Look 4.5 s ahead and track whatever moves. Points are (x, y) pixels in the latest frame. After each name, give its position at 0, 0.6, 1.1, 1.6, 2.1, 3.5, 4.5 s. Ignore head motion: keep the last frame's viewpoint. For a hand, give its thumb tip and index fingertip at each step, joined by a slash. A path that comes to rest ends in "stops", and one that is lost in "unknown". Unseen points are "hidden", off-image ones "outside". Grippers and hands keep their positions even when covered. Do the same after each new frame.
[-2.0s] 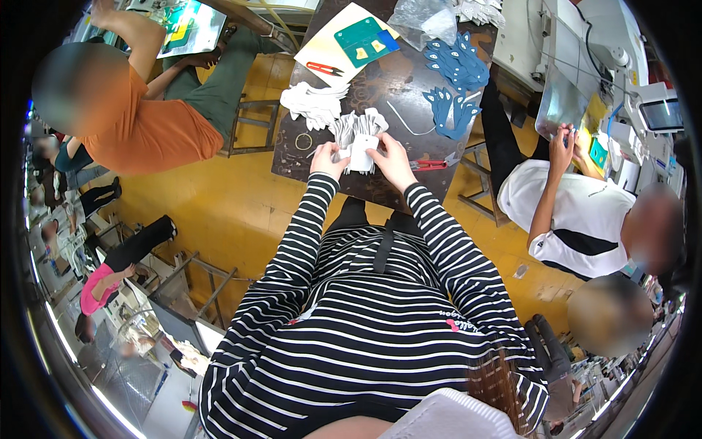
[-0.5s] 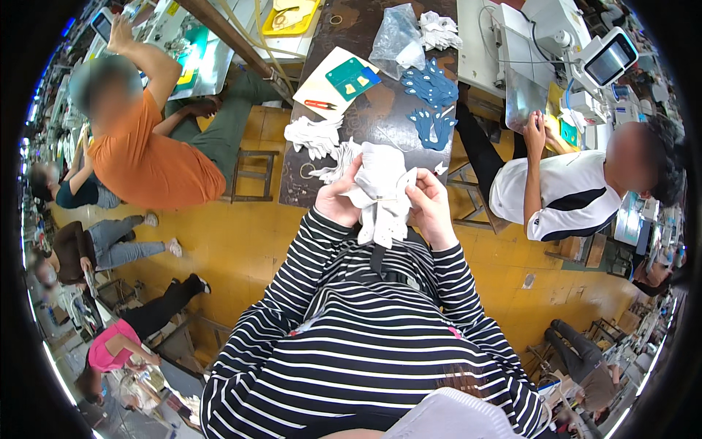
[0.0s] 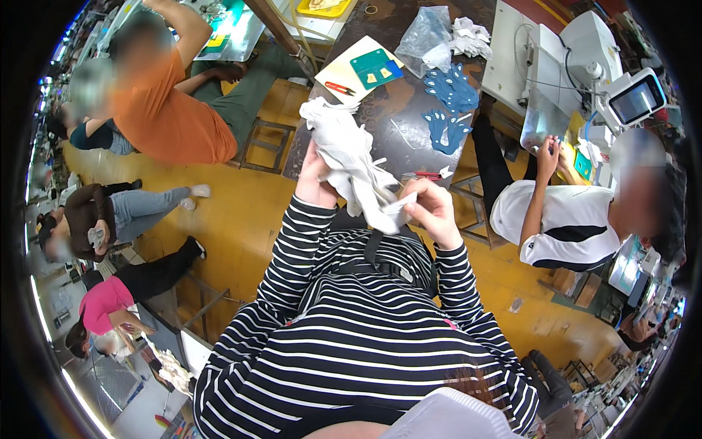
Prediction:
bundle of white fabric glove pieces: (349, 159) (339, 124) (324, 146) (345, 141) (340, 127) (400, 147) (365, 146)
tan rubber band: hidden hidden hidden (349, 157) (333, 188) hidden hidden
left hand: (331, 155)/(329, 127) (331, 132)/(320, 97) (307, 138)/(310, 110) (342, 135)/(336, 108) (338, 124)/(328, 98) (353, 156)/(358, 144) (357, 158)/(371, 144)
right hand: (404, 207)/(404, 198) (401, 170)/(398, 166) (363, 181)/(364, 157) (370, 171)/(369, 162) (341, 225)/(347, 220) (388, 160)/(423, 126) (364, 173)/(375, 147)

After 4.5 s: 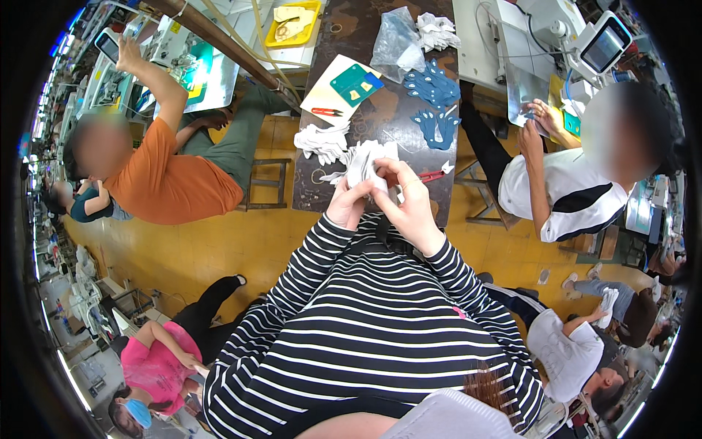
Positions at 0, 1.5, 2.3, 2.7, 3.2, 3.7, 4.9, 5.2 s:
bundle of white fabric glove pieces: (369, 165) (357, 177) (352, 178) (353, 181) (378, 177) (376, 174) stops
white fabric strip: hidden (420, 173) (425, 176) (409, 192) (433, 181) stops
left hand: (364, 177)/(372, 161) (356, 195)/(366, 171) (332, 171)/(348, 161) (319, 168)/(351, 164) (361, 178)/(377, 168) (368, 183)/(383, 173) (380, 198)/(383, 175) (383, 200)/(385, 179)
right hand: (374, 191)/(379, 163) (445, 161)/(447, 150) (429, 190)/(426, 182) (430, 193)/(429, 182) (396, 198)/(400, 188) (400, 187)/(402, 178) (394, 190)/(400, 181) (400, 185)/(402, 178)

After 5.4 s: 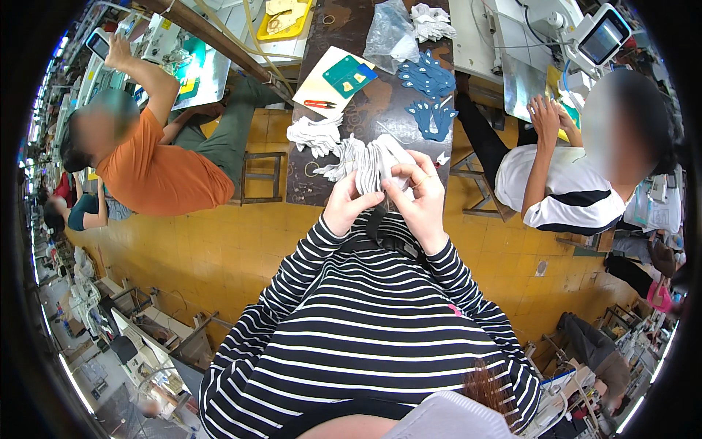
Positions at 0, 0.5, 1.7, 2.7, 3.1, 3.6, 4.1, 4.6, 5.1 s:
bundle of white fabric glove pieces: (376, 164) (377, 166) (383, 172) (391, 181) (396, 177) (434, 177) (405, 195) (417, 186) (414, 177)
white fabric strip: hidden hidden hidden hidden hidden (372, 189) (316, 188) (318, 181) (329, 179)
left hand: (380, 196)/(380, 172) (378, 200)/(380, 171) (377, 210)/(382, 179) (384, 213)/(387, 180) (389, 211)/(389, 177) (372, 198)/(380, 180) (322, 199)/(320, 186) (323, 192)/(318, 184) (341, 186)/(333, 167)
right hand: (392, 180)/(394, 172) (387, 186)/(389, 173) (386, 192)/(386, 181) (387, 201)/(388, 190) (393, 193)/(407, 166) (434, 187)/(441, 167) (417, 199)/(423, 174) (430, 182)/(446, 169) (417, 187)/(424, 169)

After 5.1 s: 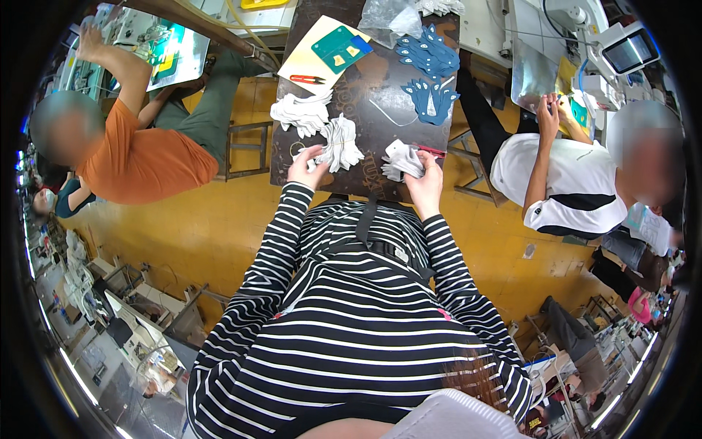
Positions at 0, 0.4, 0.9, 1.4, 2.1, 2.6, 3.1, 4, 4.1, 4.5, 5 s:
bundle of white fabric glove pieces: (406, 162) (404, 165) (422, 161) (415, 156) (390, 169) (378, 182) (394, 225) (394, 205) (387, 205) (398, 167) (406, 171)
tan rubber band: hidden (447, 176) hidden hidden (433, 189) (450, 181) (385, 223) (397, 181) hidden hidden hidden
white fabric strip: (315, 162) (302, 164) (298, 161) (386, 148) hidden hidden hidden hidden hidden hidden hidden
left hand: (327, 168)/(319, 147) (396, 197)/(401, 129) (306, 173)/(298, 169) (405, 172)/(404, 161) (406, 199)/(392, 136) (384, 185)/(400, 147) (410, 201)/(424, 174) (400, 199)/(412, 180) (381, 195)/(392, 176) (289, 111)/(267, 122) (305, 111)/(285, 108)
right hand: (409, 173)/(417, 155) (410, 175)/(422, 154) (425, 164)/(441, 149) (415, 163)/(427, 143) (390, 196)/(398, 159) (430, 175)/(431, 126) (384, 255)/(353, 225) (403, 188)/(407, 171) (398, 187)/(403, 174) (413, 166)/(417, 157) (417, 168)/(419, 152)

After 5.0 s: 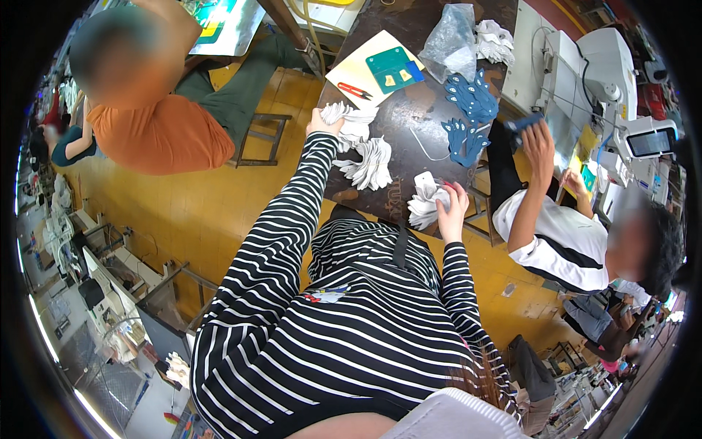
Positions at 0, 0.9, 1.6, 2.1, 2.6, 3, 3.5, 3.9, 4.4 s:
bundle of white fabric glove pieces: (429, 204) (422, 221) stops
bundle of white fabric glove pieces: (348, 123) (380, 149) (368, 185) (309, 204) (303, 204) (347, 196) (381, 187) (393, 185) (426, 201)
white fabric strip: hidden (334, 125) (334, 125) (334, 125) (341, 120) (435, 160) (425, 149) (439, 158) (439, 158)
left hand: (344, 120)/(323, 111) (376, 157)/(368, 138) (368, 196)/(372, 144) (316, 208)/(309, 188) (307, 211)/(307, 183) (336, 193)/(354, 166) (352, 176)/(366, 149) (377, 181)/(383, 151) (415, 207)/(424, 171)
right hand: (438, 203)/(443, 188) (385, 169)/(388, 153) (380, 185)/(373, 165) (322, 165)/(323, 151) (349, 120)/(351, 119) (434, 162)/(432, 158) (436, 161)/(433, 157) (433, 172)/(432, 166) (431, 207)/(435, 192)

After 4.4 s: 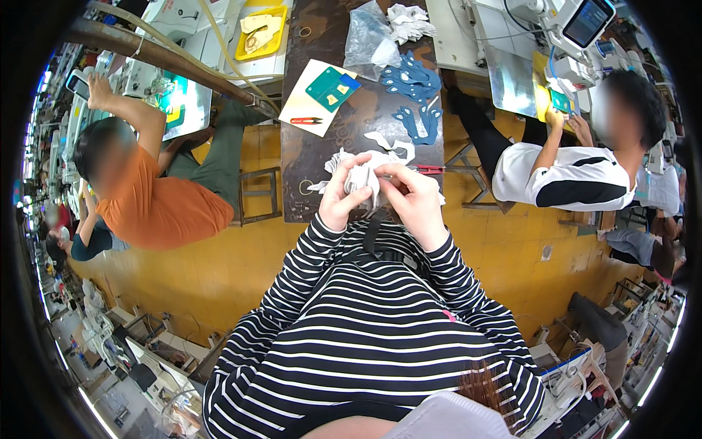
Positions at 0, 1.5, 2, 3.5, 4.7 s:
bundle of white fabric glove pieces: (364, 179) (371, 177) (372, 180) (371, 187) (376, 188)
left hand: (369, 192)/(367, 158) (378, 202)/(369, 160) (377, 206)/(366, 158) (373, 215)/(362, 158) (367, 218)/(360, 160)
right hand: (383, 185)/(380, 171) (388, 188)/(388, 175) (389, 189)/(389, 176) (386, 202)/(386, 190) (382, 207)/(384, 193)

